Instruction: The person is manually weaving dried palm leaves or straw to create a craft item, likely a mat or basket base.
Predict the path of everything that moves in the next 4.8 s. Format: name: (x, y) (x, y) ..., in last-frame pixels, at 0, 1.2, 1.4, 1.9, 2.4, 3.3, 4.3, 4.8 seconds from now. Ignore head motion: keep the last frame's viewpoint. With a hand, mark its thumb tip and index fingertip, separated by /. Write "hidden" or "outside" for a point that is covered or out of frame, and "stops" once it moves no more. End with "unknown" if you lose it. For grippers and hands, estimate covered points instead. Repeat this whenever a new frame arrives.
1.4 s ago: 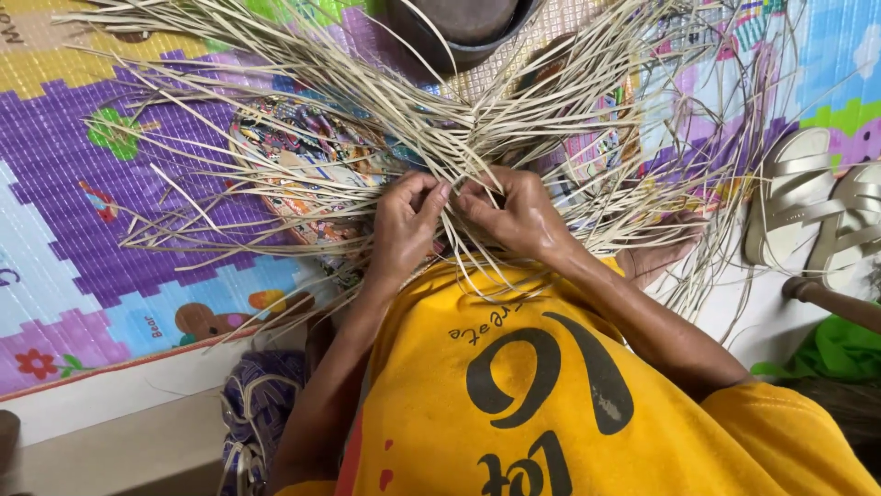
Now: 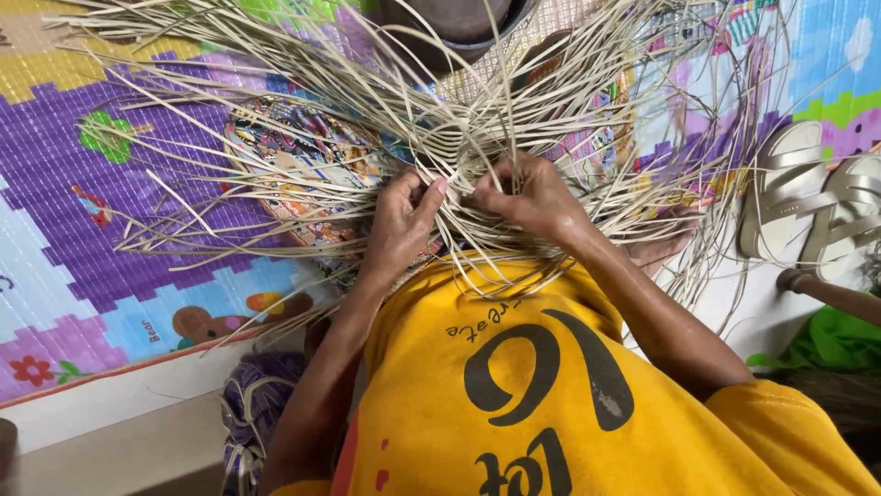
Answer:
left hand: (445, 186)/(438, 214) (451, 187)/(443, 199) (445, 177)/(447, 189) (450, 183)/(451, 199) (454, 191)/(454, 199) (448, 185)/(442, 201) (447, 187)/(429, 178) (451, 161)/(427, 169)
right hand: (475, 201)/(481, 196) (444, 194)/(454, 174) (461, 213)/(469, 198) (463, 214)/(485, 216) (461, 174)/(465, 186) (459, 217)/(465, 228) (472, 196)/(466, 177) (552, 192)/(651, 97)

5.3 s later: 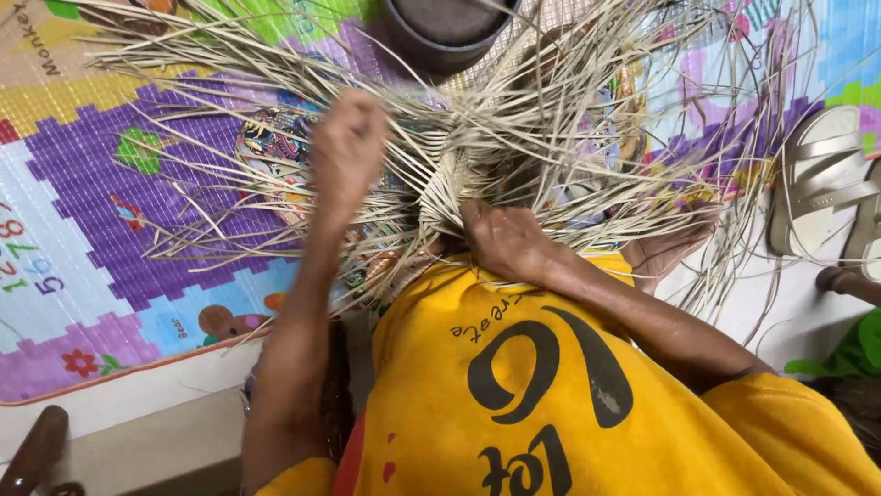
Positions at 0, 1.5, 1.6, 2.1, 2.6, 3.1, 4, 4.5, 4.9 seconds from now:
round woven palm-leaf piece with loose strands: (445, 186) (434, 178) (439, 173) (443, 176) (427, 172) (386, 156) (317, 127) (282, 131) (261, 122)
left hand: (377, 102)/(369, 113) (426, 197)/(425, 189) (426, 195)/(418, 182) (396, 174)/(397, 187) (367, 178)/(380, 191) (323, 171)/(341, 178) (236, 131)/(243, 137) (216, 159)/(226, 148) (190, 161)/(207, 155)
right hand: (474, 224)/(477, 230) (426, 194)/(429, 190) (437, 204)/(442, 205) (683, 259)/(708, 249) (476, 118)/(472, 155) (421, 42)/(433, 64) outside/(374, 6) outside/(288, 2) outside/(261, 11)

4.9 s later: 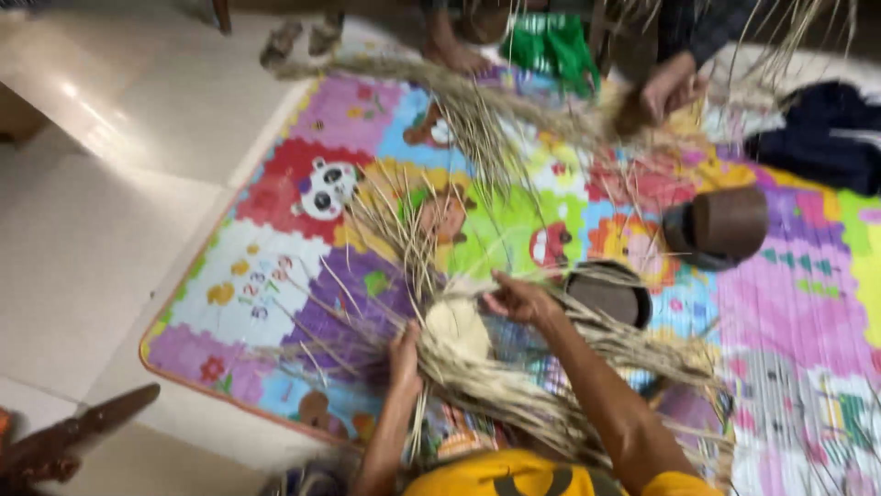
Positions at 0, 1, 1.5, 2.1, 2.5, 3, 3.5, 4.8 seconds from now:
round woven palm-leaf piece with loose strands: (456, 331) (460, 346) (455, 348) (470, 345) (474, 358) (577, 470) (551, 414) (470, 332)
left hand: (411, 325)/(414, 329) (414, 340)/(426, 350) (410, 337)/(420, 352) (434, 338)/(444, 345) (437, 355)/(438, 349) unknown
right hand: (495, 269)/(492, 287) (450, 476)/(461, 410) (521, 477)/(514, 458) (547, 479)/(561, 419) (499, 454)/(499, 422) outside (504, 462)/(506, 461) (478, 254)/(471, 223)

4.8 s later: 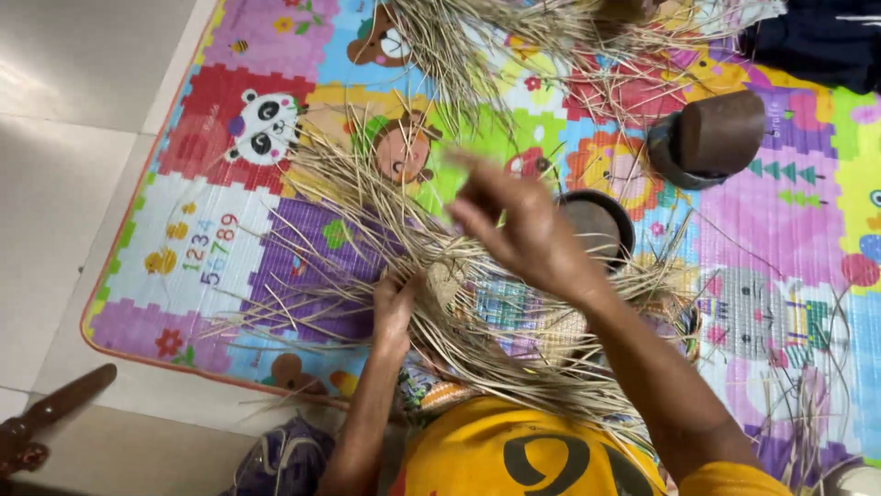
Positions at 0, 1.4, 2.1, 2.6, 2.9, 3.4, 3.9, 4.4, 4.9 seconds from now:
round woven palm-leaf piece with loose strands: (440, 282) (480, 318) (479, 333) (486, 335) (487, 334) (504, 332) (499, 328) (502, 331) (509, 337)
left hand: (427, 270)/(431, 290) (488, 314)/(489, 301) (447, 352)/(451, 356) (466, 333)/(467, 335) (462, 332)/(467, 342) (489, 340)/(490, 346) (486, 337)/(490, 346) (494, 343)/(496, 349) (500, 350)/(503, 353)
right hand: (453, 205)/(442, 164) (369, 443)/(343, 432) (490, 306)/(485, 303) (491, 323)/(485, 319) (614, 329)/(626, 313) (507, 352)/(507, 343) (492, 338)/(494, 334) (504, 353)/(506, 348) (515, 361)/(514, 353)

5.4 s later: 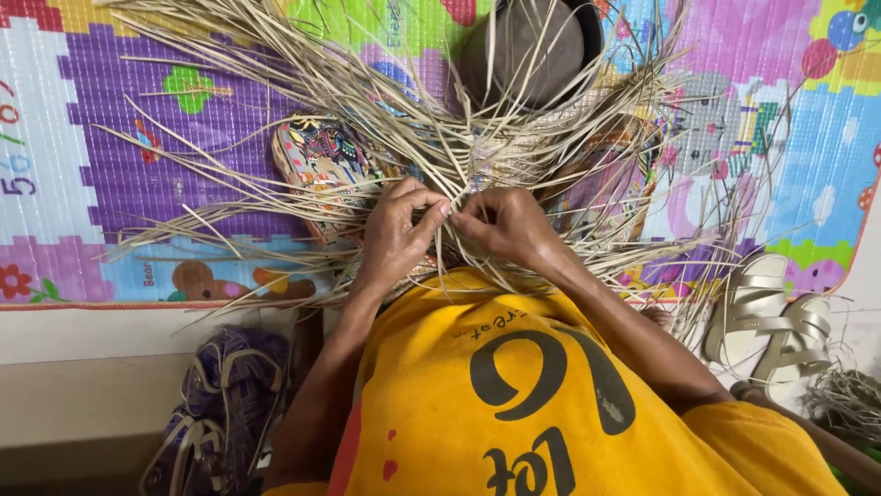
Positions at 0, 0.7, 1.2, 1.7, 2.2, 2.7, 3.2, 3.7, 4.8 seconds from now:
left hand: (443, 206)/(447, 212) (450, 201)/(450, 209) (447, 201)/(447, 197) (448, 200)/(449, 207) (454, 200)/(450, 206) (447, 183)/(444, 201) (451, 199)/(442, 209) (450, 197)/(428, 214) (446, 209)/(427, 216)
right hand: (456, 227)/(463, 231) (456, 200)/(456, 202) (440, 203)/(455, 188) (470, 230)/(466, 238) (467, 161)/(467, 162) (466, 193)/(479, 183) (449, 184)/(452, 194) (463, 196)/(469, 182) (440, 178)/(463, 181)

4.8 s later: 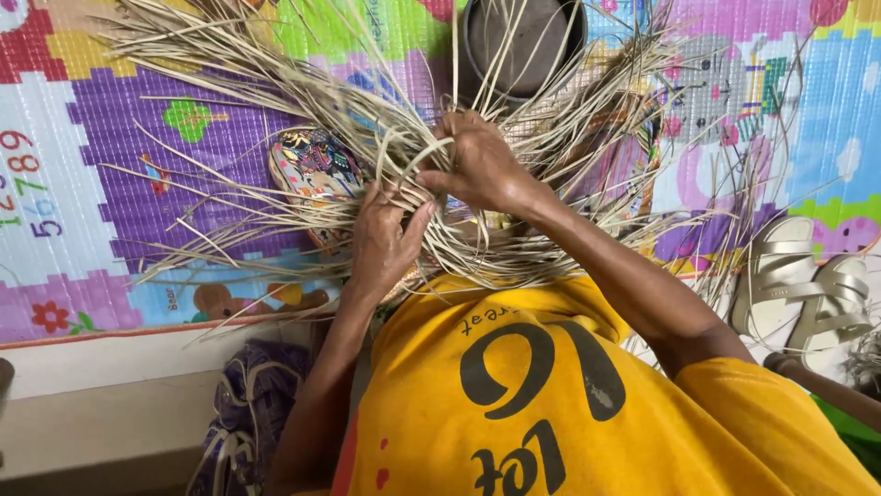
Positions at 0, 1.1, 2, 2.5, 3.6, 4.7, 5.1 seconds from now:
round woven palm-leaf piece with loose strands: (420, 182) (424, 185) (419, 184) (415, 189) (420, 202) (412, 189) (404, 188)
left hand: (431, 209)/(415, 218) (436, 195)/(417, 214) (400, 188)/(394, 196) (410, 186)/(395, 189) (273, 90)/(271, 97) (387, 191)/(381, 179) (398, 200)/(401, 194)
right hand: (422, 179)/(446, 179) (430, 188)/(446, 201) (414, 211)/(421, 207) (620, 96)/(725, 15) (436, 244)/(445, 240) (421, 227)/(433, 225) (390, 197)/(390, 180)

